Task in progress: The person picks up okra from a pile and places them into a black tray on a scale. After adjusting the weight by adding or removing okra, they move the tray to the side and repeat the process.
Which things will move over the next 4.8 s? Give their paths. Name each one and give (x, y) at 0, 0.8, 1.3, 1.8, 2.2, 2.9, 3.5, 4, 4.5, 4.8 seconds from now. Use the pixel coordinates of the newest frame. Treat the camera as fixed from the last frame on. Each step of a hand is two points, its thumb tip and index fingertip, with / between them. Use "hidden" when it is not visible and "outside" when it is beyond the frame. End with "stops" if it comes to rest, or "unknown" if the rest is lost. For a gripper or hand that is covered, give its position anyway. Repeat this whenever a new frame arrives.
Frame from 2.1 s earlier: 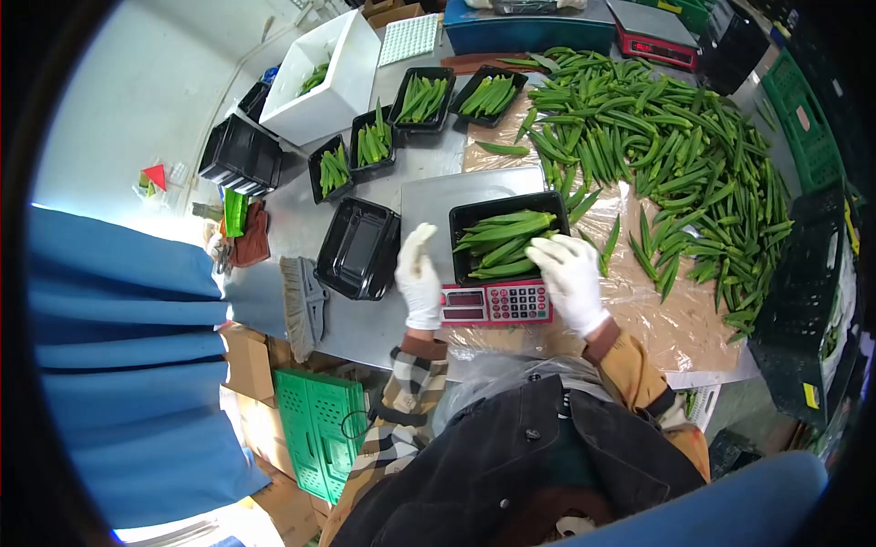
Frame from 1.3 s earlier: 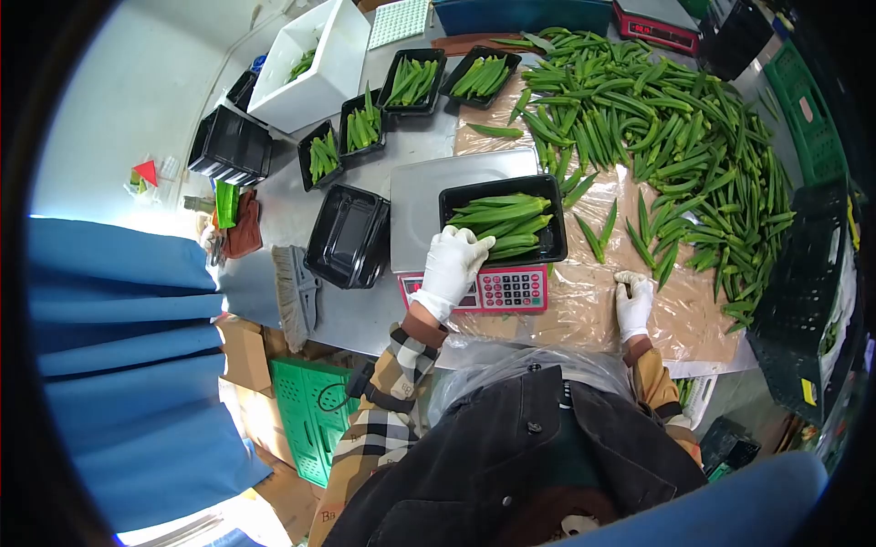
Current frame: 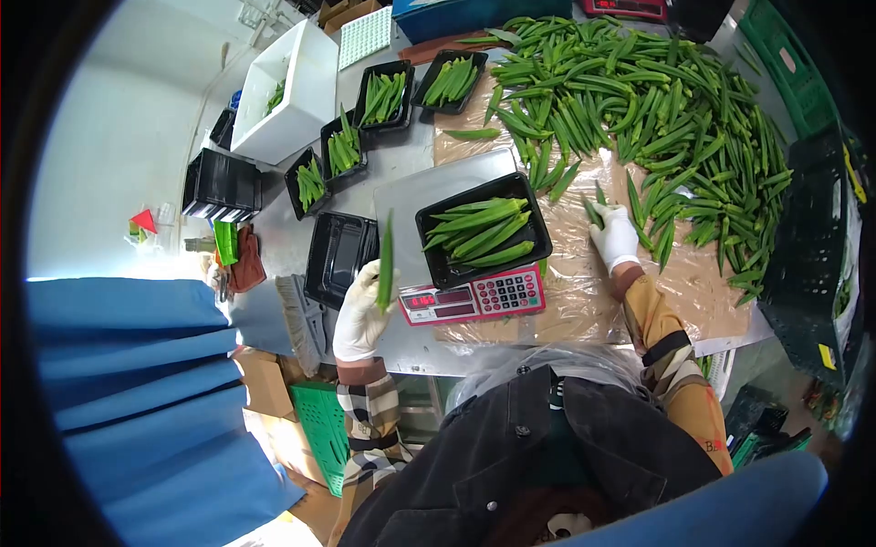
black plastic tray: (483, 231) (483, 231) (483, 231) (483, 231) (483, 231) (483, 231) (490, 189) (443, 83) stops
okra pod: (601, 201) (635, 313) hidden hidden hidden hidden hidden hidden hidden hidden
small okra pod: hidden hidden hidden hidden hidden (353, 245) (421, 202) (412, 116) (349, 274) (344, 277)
left hand: (374, 288)/(384, 266) (573, 362)/(583, 338) (400, 259)/(392, 247) (382, 247)/(375, 235) (417, 247)/(417, 238) (371, 254)/(358, 234) (438, 208)/(439, 204) (430, 110)/(434, 117) (359, 272)/(353, 270) (356, 277)/(351, 275)
right hand: (594, 226)/(597, 204) (629, 310)/(618, 297) (639, 306)/(641, 291) (613, 282)/(622, 288) stops

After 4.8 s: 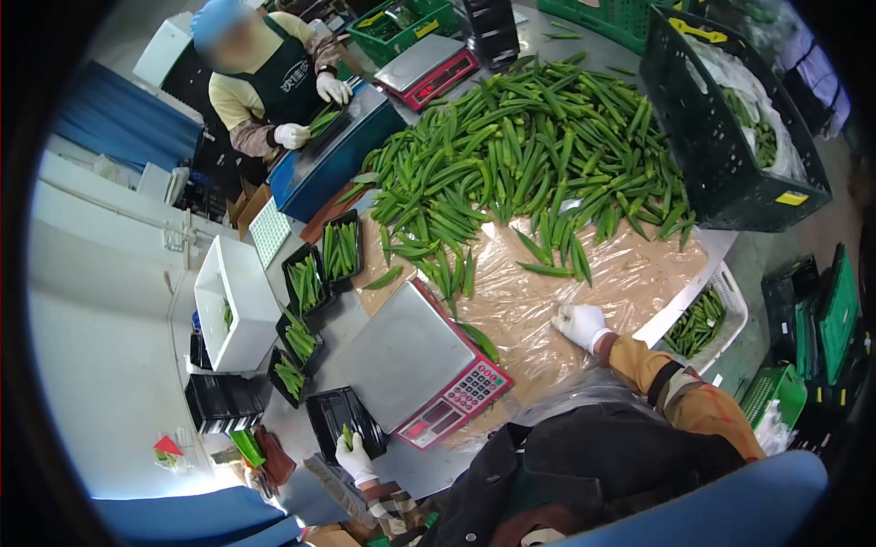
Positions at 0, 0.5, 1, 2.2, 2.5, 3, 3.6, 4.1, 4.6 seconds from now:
black plastic tray: (344, 423) (335, 402) (400, 367) (394, 374) stops
small okra pod: (348, 438) (334, 428) (394, 369) hidden hidden hidden hidden hidden hidden
left hand: (356, 434)/(353, 434) (341, 417)/(331, 414) (407, 358)/(402, 359) (542, 197)/(549, 172) (552, 287)/(559, 256) (534, 324)/(520, 305) (526, 309)/(499, 293) (528, 291)/(501, 279) (528, 296)/(494, 279)
right hand: (554, 319)/(561, 320) (556, 320)/(563, 319) (576, 208)/(572, 204) (583, 198)/(578, 167) (604, 275)/(581, 259) (621, 251)/(603, 219) (596, 232)/(580, 217) (588, 276)/(598, 270) (559, 309)/(570, 260)

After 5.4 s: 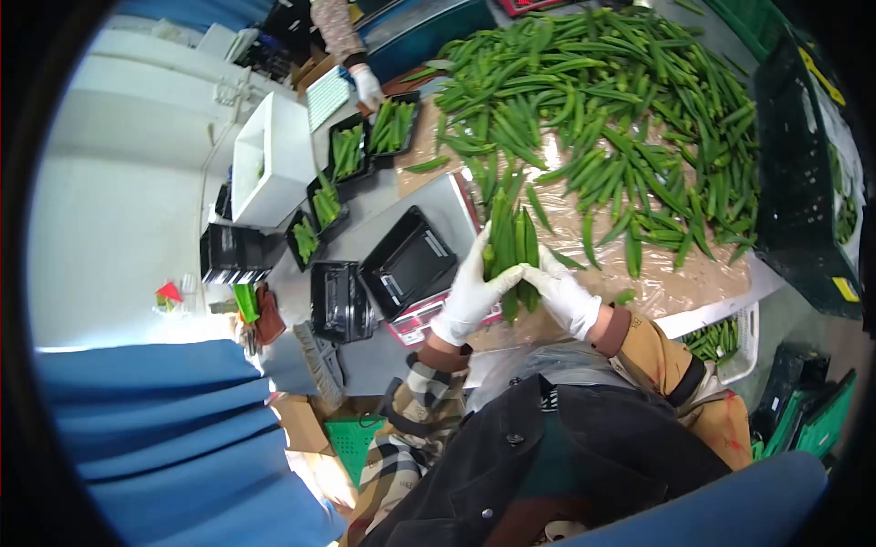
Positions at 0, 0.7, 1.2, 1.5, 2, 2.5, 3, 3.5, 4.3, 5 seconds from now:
black plastic tray: (408, 261) (408, 261) (408, 261) (406, 253) (390, 135) (398, 122) stops
black plastic tray: (341, 301) (341, 301) (341, 301) (341, 301) (341, 301) (344, 298) (314, 293) (394, 255) stops
bunch of okra: (509, 246) (397, 266) (397, 266) (402, 259) (386, 136) (396, 124) stops
bunch of okra: hidden hidden hidden hidden hidden hidden (616, 256) (708, 241) (683, 227) (669, 228)
left hand: (524, 271)/(497, 222) (326, 304)/(324, 290) (343, 315)/(342, 305) (378, 288)/(380, 281) (395, 168)/(394, 167) (328, 276)/(326, 268) (320, 310)/(320, 306) (437, 279)/(429, 256) (622, 241)/(617, 203) (548, 215)/(528, 196)
right hand: (521, 267)/(514, 241) (598, 266)/(589, 264) (603, 336)/(590, 311) (599, 320)/(594, 307) (601, 297)/(590, 302) (551, 260)/(550, 245) (610, 274)/(616, 255) (689, 252)/(707, 228) (671, 256)/(679, 239) (642, 248)/(650, 238)

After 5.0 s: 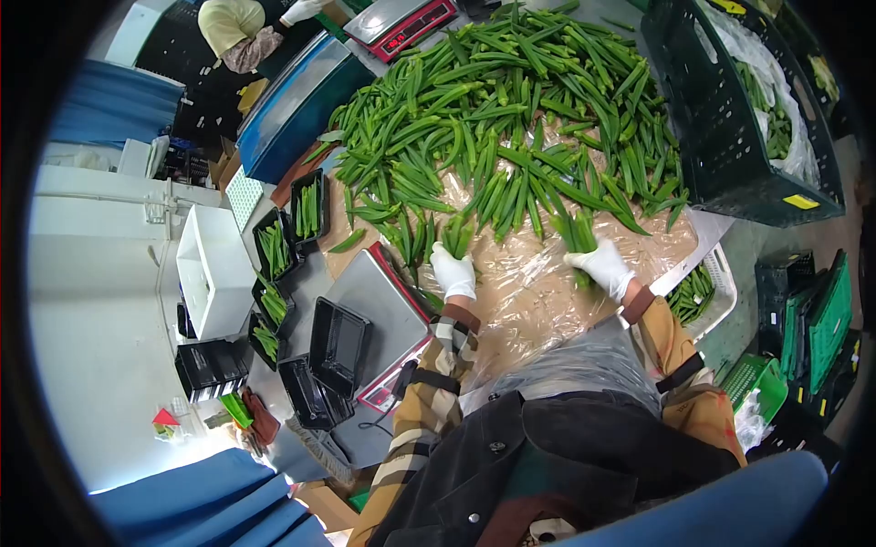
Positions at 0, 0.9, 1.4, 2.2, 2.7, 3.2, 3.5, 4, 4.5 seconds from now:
black plastic tray: (339, 346) (339, 346) (339, 346) (339, 346) (339, 346) (312, 233) (308, 200) stops
black plastic tray: (312, 394) (312, 394) (312, 394) (312, 394) (312, 394) (312, 394) (312, 394) (314, 388) (278, 395)
bunch of okra: (579, 239) (296, 364) (274, 385) (274, 385) (274, 385) (298, 242) (305, 201) stops
left hand: (469, 255)/(444, 244) (311, 369)/(299, 334) (299, 412)/(295, 402) (333, 395)/(315, 387) (336, 386)/(334, 377) (306, 276)/(308, 272) (301, 258)/(301, 248) (323, 399)/(323, 395) (292, 409)/(292, 407)
right hand: (566, 258)/(573, 243) (318, 354)/(318, 349) (510, 306)/(501, 311) (397, 326)/(365, 312) (511, 316)/(490, 291) (509, 312)/(487, 286) (509, 306)/(490, 285) (501, 200)/(501, 170) (519, 286)/(511, 264)

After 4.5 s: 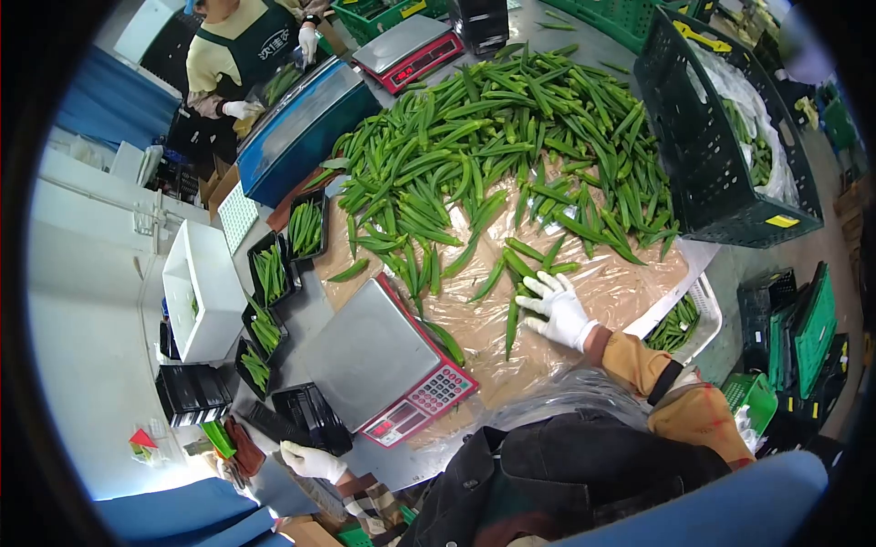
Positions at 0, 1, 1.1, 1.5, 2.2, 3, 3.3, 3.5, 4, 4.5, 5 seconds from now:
black plastic tray: (274, 425) (359, 375) stops
bunch of okra: hidden hidden hidden hidden (492, 317) (488, 292) (504, 287) (480, 309) (478, 301) (377, 341) (360, 396)
bunch of okra: hidden hidden hidden hidden hidden (575, 263) (572, 279) (602, 271) (527, 307) (478, 351) (328, 377)
left hand: (290, 440)/(289, 438) (521, 306)/(504, 279) (545, 306)/(528, 268) (541, 320)/(530, 279) (500, 339)/(476, 316) (503, 315)/(478, 291) (520, 303)/(491, 278) (497, 317)/(480, 306) (494, 312)/(473, 294) (396, 343)/(367, 331) (363, 414)/(342, 389)
right hand: (530, 315)/(521, 294) (672, 291)/(678, 276) (680, 267)/(690, 250) (569, 265)/(571, 226) (635, 255)/(637, 243) (589, 272)/(584, 240) (588, 286)/(587, 264) (599, 285)/(597, 268) (510, 314)/(502, 313) (463, 372)/(452, 367) (344, 392)/(321, 367)

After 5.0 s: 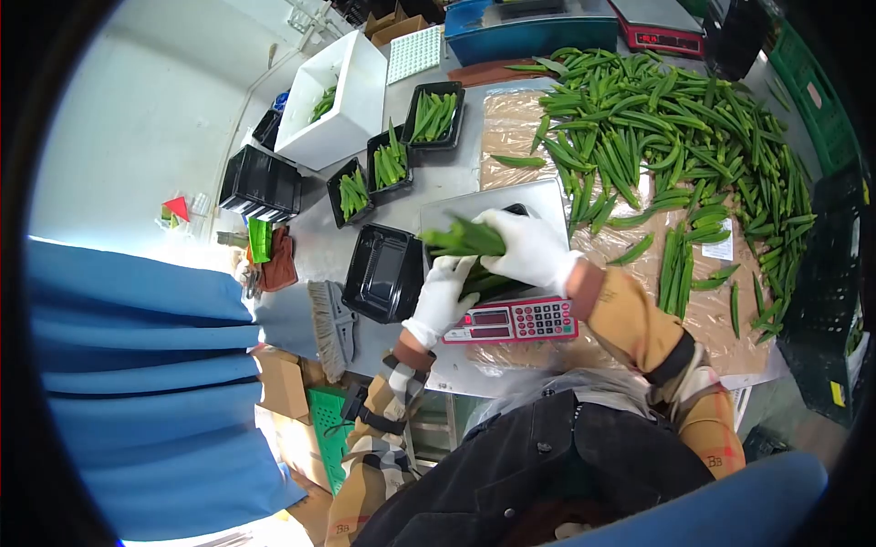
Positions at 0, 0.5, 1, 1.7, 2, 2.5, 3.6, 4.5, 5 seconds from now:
black plastic tray: (479, 260) (479, 260) (479, 260) (494, 209) (493, 116) (498, 110) (498, 110) hidden hidden
black plastic tray: (382, 273) (382, 273) (382, 273) (382, 273) (382, 273) (390, 274) (474, 250) (481, 252) (481, 252)
bunch of okra: (482, 278) (477, 272) (477, 272) (486, 222) (489, 122) (496, 111) (496, 111) hidden hidden
bunch of okra: (465, 239) (486, 253) (486, 253) (492, 207) (494, 113) (499, 108) (499, 108) hidden hidden
bunch of okra: (675, 271) (675, 271) (675, 271) (675, 271) (675, 271) (675, 271) (701, 293) (733, 305) (671, 293)
left hand: (472, 297)/(473, 259) (355, 316)/(365, 322) (402, 273)/(397, 257) (450, 235)/(457, 236) (476, 144)/(477, 144) (389, 237)/(389, 229) (522, 283)/(523, 260) (647, 237)/(652, 220) (688, 285)/(683, 273)
right hand: (490, 263)/(481, 224) (600, 250)/(595, 235) (554, 264)/(559, 221) (611, 285)/(616, 252) (634, 296)/(639, 265) (679, 301)/(695, 280) (695, 315)/(719, 284) (729, 307)/(726, 298) (664, 320)/(673, 298)

